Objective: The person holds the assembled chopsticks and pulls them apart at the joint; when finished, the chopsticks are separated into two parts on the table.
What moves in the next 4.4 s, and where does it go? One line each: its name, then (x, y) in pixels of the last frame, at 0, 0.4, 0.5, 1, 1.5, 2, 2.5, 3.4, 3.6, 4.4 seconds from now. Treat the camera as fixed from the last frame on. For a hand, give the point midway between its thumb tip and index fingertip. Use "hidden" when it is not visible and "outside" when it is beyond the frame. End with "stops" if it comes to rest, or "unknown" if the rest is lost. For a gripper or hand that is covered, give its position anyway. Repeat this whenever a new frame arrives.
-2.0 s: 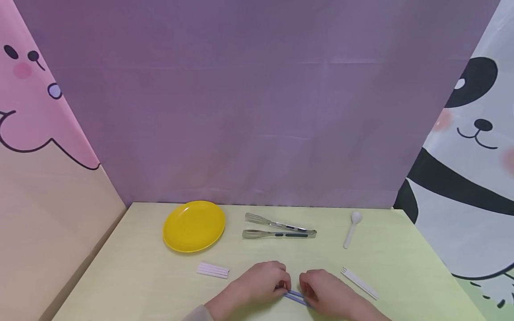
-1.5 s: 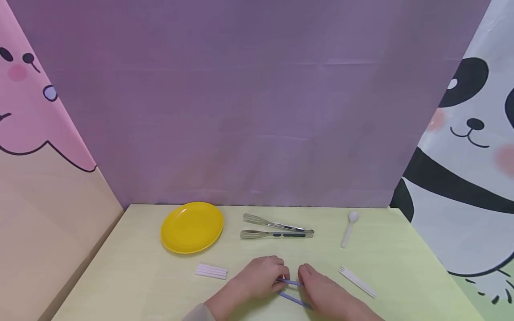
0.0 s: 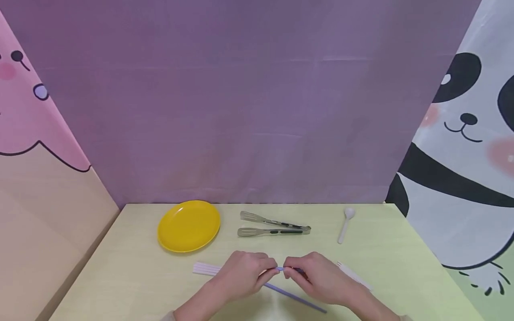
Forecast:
purple chopstick tip half: (284, 269) (282, 271) (283, 270) (285, 271) (284, 261) (287, 266) (288, 260) (288, 260) (289, 263) (294, 268)
right hand: (296, 272) (296, 273) (298, 271) (302, 271) (301, 263) (303, 267) (304, 262) (304, 262) (304, 265) (309, 271)

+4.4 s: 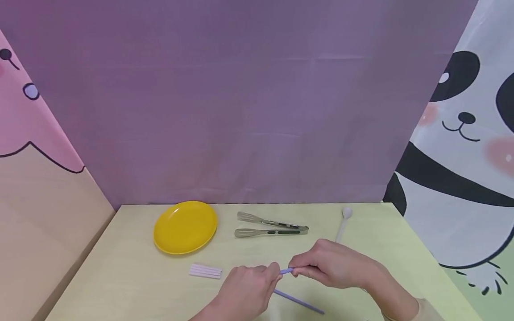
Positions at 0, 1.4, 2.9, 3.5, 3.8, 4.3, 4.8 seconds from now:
purple chopstick handle half: (280, 272) (282, 281) (277, 266) (277, 265) (277, 260) (282, 269) (277, 270)
purple chopstick tip half: (290, 270) (291, 279) (283, 265) (284, 264) (284, 259) (289, 268) (285, 269)
left hand: (284, 275) (285, 284) (278, 268) (278, 265) (280, 263) (284, 271) (280, 272)
right hand: (305, 273) (301, 282) (300, 269) (300, 266) (301, 262) (306, 269) (303, 269)

